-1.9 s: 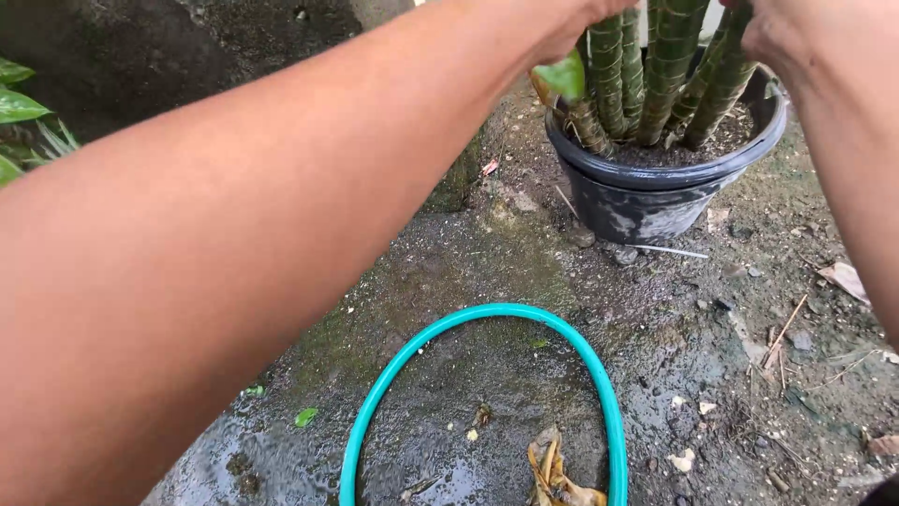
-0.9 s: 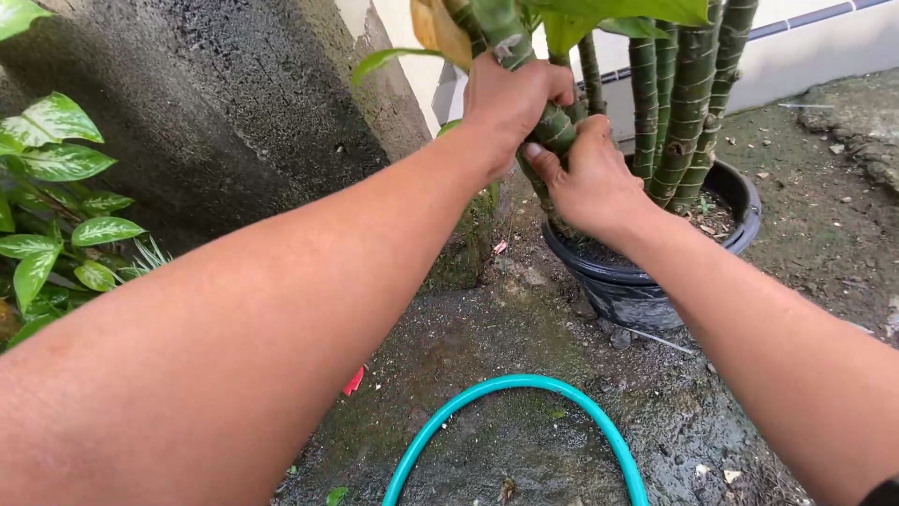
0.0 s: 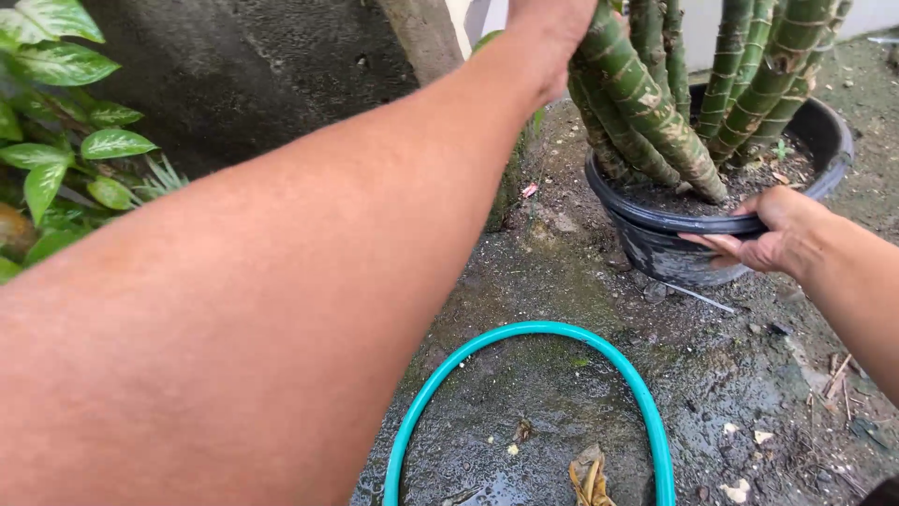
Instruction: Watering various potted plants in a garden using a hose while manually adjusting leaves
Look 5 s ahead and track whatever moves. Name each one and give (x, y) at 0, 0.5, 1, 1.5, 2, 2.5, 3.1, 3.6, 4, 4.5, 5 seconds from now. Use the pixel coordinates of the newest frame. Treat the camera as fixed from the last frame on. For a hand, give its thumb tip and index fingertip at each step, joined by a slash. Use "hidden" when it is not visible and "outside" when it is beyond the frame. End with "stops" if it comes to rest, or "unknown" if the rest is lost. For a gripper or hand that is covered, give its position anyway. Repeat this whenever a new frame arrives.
thick-stemmed dieffenbachia in black pot: (702, 141) (688, 167) (632, 186) (425, 238) (280, 253) (250, 237) (294, 274) (257, 267) (281, 270) outside hidden
turquoise garden hose: (534, 327) (534, 327) (534, 327) (534, 327) (534, 327) (534, 327) (534, 327) (534, 327) (534, 327) (534, 327) (405, 390)
left hand: (658, 21)/(648, 9) outside (507, 16)/outside (286, 34)/outside (176, 118)/(160, 129) (34, 186)/(32, 182) (80, 259)/(76, 252) (86, 206)/(84, 174) (152, 216)/(80, 221) unknown
right hand: (733, 224)/(714, 234) (731, 277)/(708, 275) (729, 277)/(720, 275) (566, 271)/(551, 283) (395, 288)/(387, 291) (376, 294)/(379, 292) (467, 257)/(466, 253) (413, 291)/(421, 292) (431, 268)/(437, 258) (480, 312)/(473, 304) (431, 392)/(449, 387)

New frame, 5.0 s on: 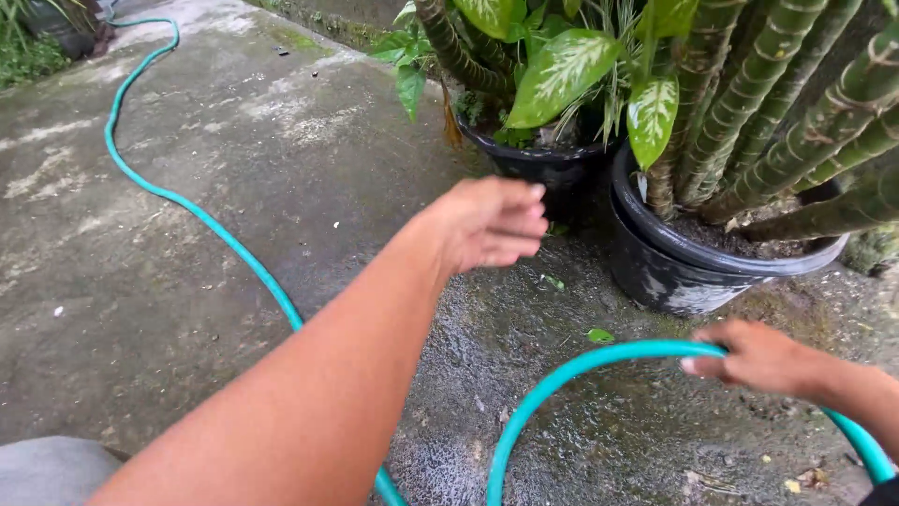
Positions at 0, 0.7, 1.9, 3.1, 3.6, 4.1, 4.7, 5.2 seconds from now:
turquoise garden hose: (653, 349) (667, 206) hidden hidden hidden hidden hidden hidden
left hand: (544, 190)/(547, 207) (483, 186)/(518, 194) unknown
right hand: (687, 370)/(707, 379) (712, 209)/(750, 241) unknown

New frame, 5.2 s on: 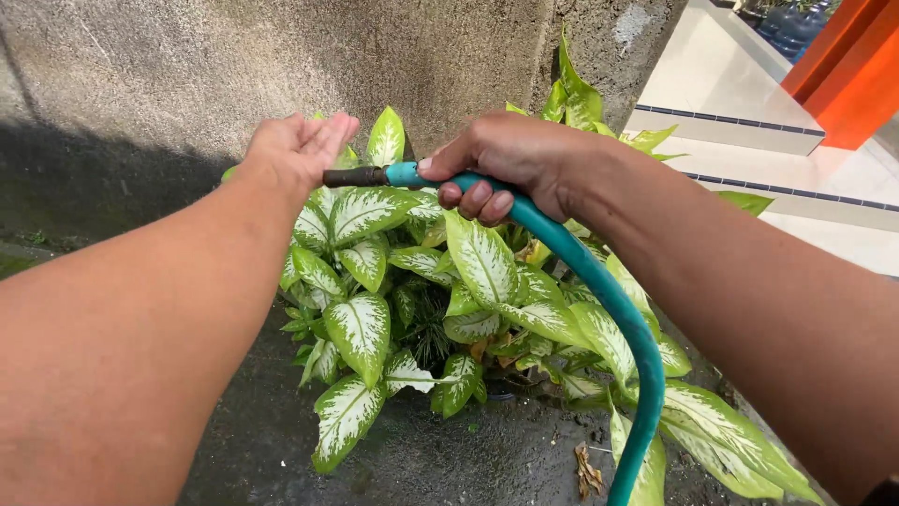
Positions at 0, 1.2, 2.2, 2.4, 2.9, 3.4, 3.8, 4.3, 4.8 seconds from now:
turquoise garden hose: (576, 253) (450, 316) (446, 312) (449, 302) (525, 257) (582, 235) (509, 245) (438, 318) (422, 343)
left hand: (302, 134)/(315, 127) (399, 212)/(407, 219) (411, 197)/(410, 192) (407, 181)/(421, 189) (365, 138)/(392, 164) (321, 86)/(375, 124) (355, 86)/(406, 136) (403, 196)/(435, 187) (383, 229)/(400, 213)
right hand: (426, 169)/(432, 171) (374, 199)/(351, 177) (384, 182)/(367, 164) (379, 150)/(384, 178) (460, 174)/(452, 170) (506, 127)/(512, 132) (402, 124)/(413, 156) (387, 167)/(384, 177) (376, 190)/(363, 176)

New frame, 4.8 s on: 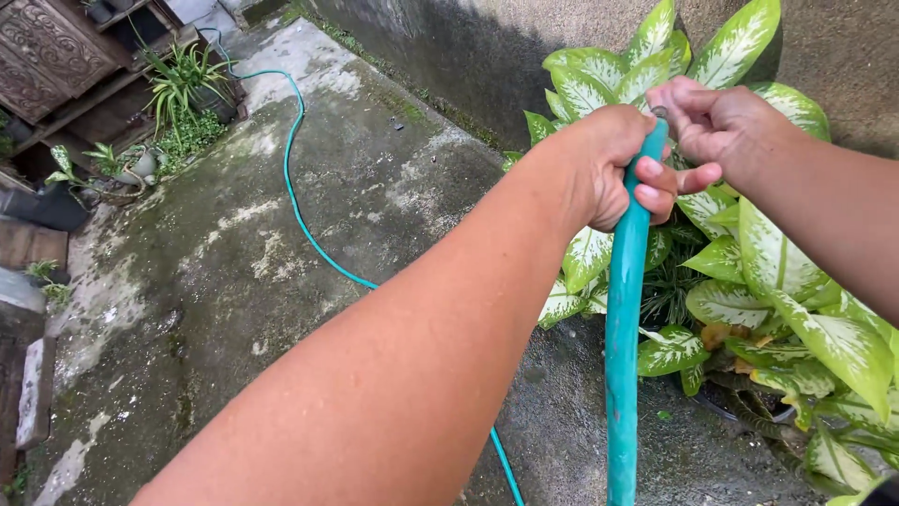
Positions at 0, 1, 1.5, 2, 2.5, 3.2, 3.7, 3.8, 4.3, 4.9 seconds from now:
turquoise garden hose: (627, 274) outside (755, 258) (713, 298) (796, 416) (681, 368) (572, 311) (565, 296) (691, 437) outside
left hand: (650, 137)/(680, 122) (579, 49)/(587, 51) (513, 86)/(508, 104) (492, 95)/(500, 97) (584, 210)/(579, 224) (509, 172)/(514, 184) (446, 158)/(444, 171) (437, 140)/(431, 154) (463, 180)/(465, 190) (521, 248)/(522, 259)
right hand: (679, 99)/(672, 80) (848, 60)/(809, 73) (715, 98)/(715, 109) (686, 161)/(692, 167) (812, 228)/(792, 238) (712, 210)/(700, 227) (588, 177)/(606, 178) (589, 165)/(603, 170) (742, 272)/(753, 278) outside

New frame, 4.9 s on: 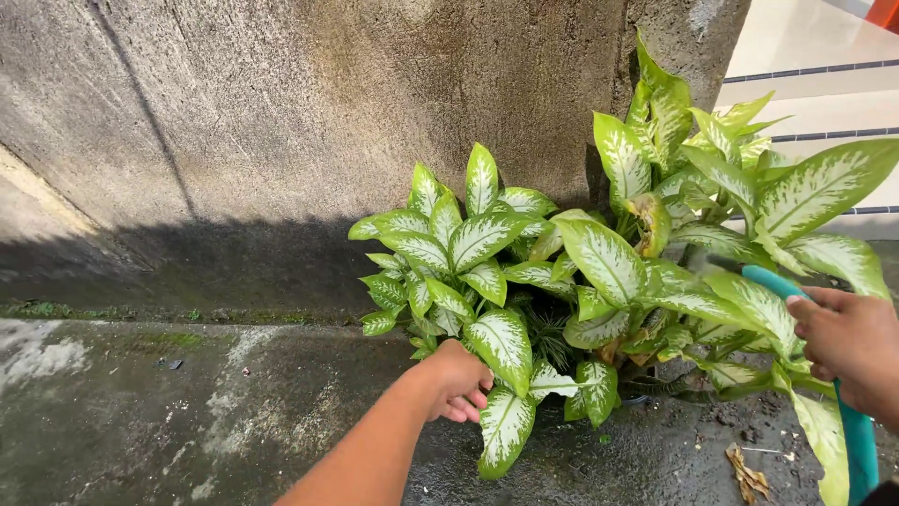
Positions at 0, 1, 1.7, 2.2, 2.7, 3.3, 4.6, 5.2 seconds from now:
turquoise garden hose: (850, 401) (592, 342) (637, 373) (540, 361) (520, 364) (508, 372) (494, 376) (456, 374)
left hand: (483, 375)/(487, 385) (489, 225)/(484, 238) (517, 239)/(522, 261) (493, 246)/(501, 263) (522, 261)/(535, 276) (513, 265)/(523, 280) (502, 273)/(507, 285) (463, 270)/(470, 289)
right hand: (782, 298)/(779, 296) (565, 281)/(549, 266) (571, 271)/(561, 259) (538, 293)/(541, 289) (537, 236)/(535, 258) (512, 227)/(516, 241) (490, 233)/(505, 251) (504, 223)/(495, 236)

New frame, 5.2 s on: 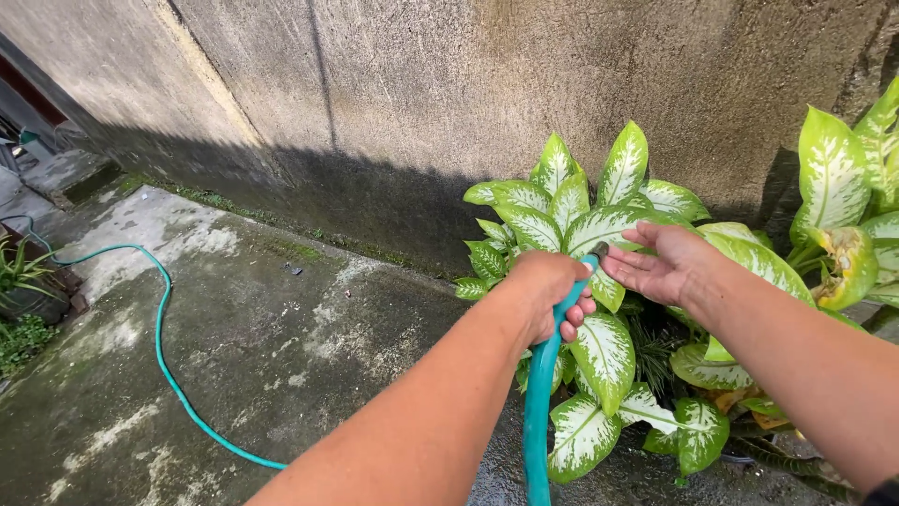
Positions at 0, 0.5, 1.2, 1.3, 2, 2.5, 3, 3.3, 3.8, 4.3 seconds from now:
turquoise garden hose: (542, 372) (529, 342) (729, 384) (713, 365) (517, 304) (650, 322) outside outside outside (856, 269)
left hand: (581, 268)/(582, 290) (531, 236)/(533, 255) (545, 236)/(546, 244) (523, 233)/(525, 243) (501, 209)/(519, 240) (573, 240)/(576, 252) (558, 260)/(563, 275) (566, 269)/(571, 283) (501, 284)/(510, 294) (502, 260)/(505, 267)
right hand: (639, 225)/(622, 236) (594, 219)/(579, 240) (679, 253)/(688, 237) (657, 244)/(665, 229) (516, 192)/(528, 195) (623, 199)/(617, 205) (861, 254)/(854, 261) outside outside (662, 165)/(657, 155)

